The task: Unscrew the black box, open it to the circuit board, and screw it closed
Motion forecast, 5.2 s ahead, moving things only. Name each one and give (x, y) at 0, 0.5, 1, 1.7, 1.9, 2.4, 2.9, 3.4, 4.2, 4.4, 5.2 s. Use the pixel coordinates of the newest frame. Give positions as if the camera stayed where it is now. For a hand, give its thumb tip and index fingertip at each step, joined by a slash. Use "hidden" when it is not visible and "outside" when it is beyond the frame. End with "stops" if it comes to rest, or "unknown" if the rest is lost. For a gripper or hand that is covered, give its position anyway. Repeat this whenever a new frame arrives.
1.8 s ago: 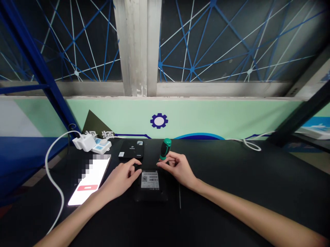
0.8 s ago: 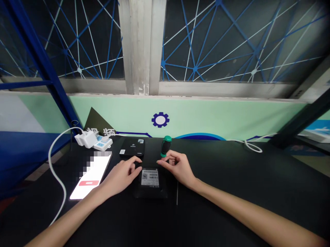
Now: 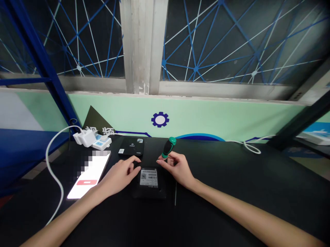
green and black screwdriver: (166, 152) (164, 151) (164, 150) (166, 149) (167, 148) (173, 148) (175, 158) (175, 164) (171, 165) (173, 164) (176, 161)
black box with white label: (149, 183) (149, 183) (149, 183) (149, 182) (149, 183) (149, 183) (149, 183) (150, 182) (149, 183) (149, 183) (146, 190)
left hand: (141, 167)/(141, 164) (141, 167)/(141, 164) (141, 167)/(141, 164) (141, 167)/(141, 164) (141, 167)/(141, 164) (141, 167)/(141, 164) (141, 167)/(141, 164) (141, 167)/(141, 163) (141, 168)/(144, 162) (141, 167)/(144, 162) (136, 173)/(121, 183)
right hand: (157, 160)/(161, 163) (158, 160)/(161, 164) (158, 159)/(160, 162) (160, 158)/(161, 161) (161, 157)/(161, 161) (164, 155)/(162, 158) (163, 155)/(159, 157) (165, 159)/(157, 162) (159, 164)/(159, 166) (161, 160)/(162, 164) (165, 153)/(166, 160)

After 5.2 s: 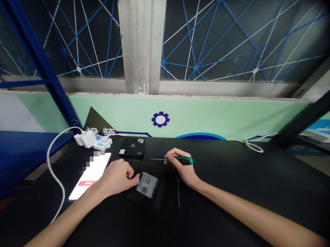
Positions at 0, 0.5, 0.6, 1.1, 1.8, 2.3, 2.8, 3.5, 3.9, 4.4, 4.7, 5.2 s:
green and black screwdriver: (176, 161) (178, 159) (179, 159) (180, 158) (167, 150) (165, 151) (160, 153) stops
left hand: (137, 173)/(122, 184) (140, 166)/(140, 163) (142, 168)/(142, 166) (140, 165)/(137, 168) (136, 163)/(138, 166) stops
right hand: (166, 153)/(166, 160) (174, 149)/(171, 159) (175, 148)/(172, 160) (170, 150)/(174, 160) (160, 154)/(159, 153) (158, 156)/(159, 152) (160, 155)/(156, 156) (159, 154)/(154, 155) (158, 156)/(158, 153) (160, 156)/(155, 152) (158, 156)/(157, 155) (158, 157)/(157, 150)

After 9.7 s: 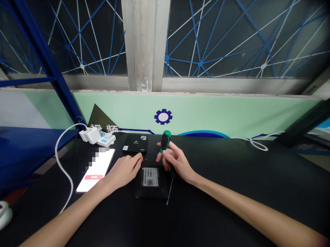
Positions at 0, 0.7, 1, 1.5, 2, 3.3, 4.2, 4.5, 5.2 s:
right hand: (162, 150)/(158, 146) (159, 154)/(161, 148) (163, 149)/(156, 149) (163, 148)/(157, 149) (162, 148)/(159, 149) (161, 151)/(159, 153) (158, 154)/(156, 150) (161, 151)/(157, 153) (156, 158)/(165, 160)

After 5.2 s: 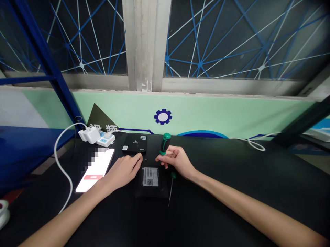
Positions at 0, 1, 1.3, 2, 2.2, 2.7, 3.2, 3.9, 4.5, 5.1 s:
green and black screwdriver: (163, 149) (168, 147) (172, 145) (173, 151) (173, 156) (170, 158) (173, 156) (179, 158) stops
left hand: (141, 160)/(141, 163) (141, 160)/(141, 163) (141, 160)/(140, 164) (138, 158)/(138, 163) (139, 159)/(138, 164) (143, 162)/(147, 160) (142, 161)/(144, 162) (147, 169)/(138, 169) (140, 170)/(130, 182) (140, 168)/(129, 182)
right hand: (157, 158)/(166, 160) (162, 153)/(165, 157) (165, 150)/(163, 152) (162, 152)/(161, 155) (167, 148)/(159, 159) (163, 150)/(161, 160) (169, 147)/(165, 159) (174, 151)/(173, 163) (174, 150)/(175, 161) (171, 150)/(177, 161)

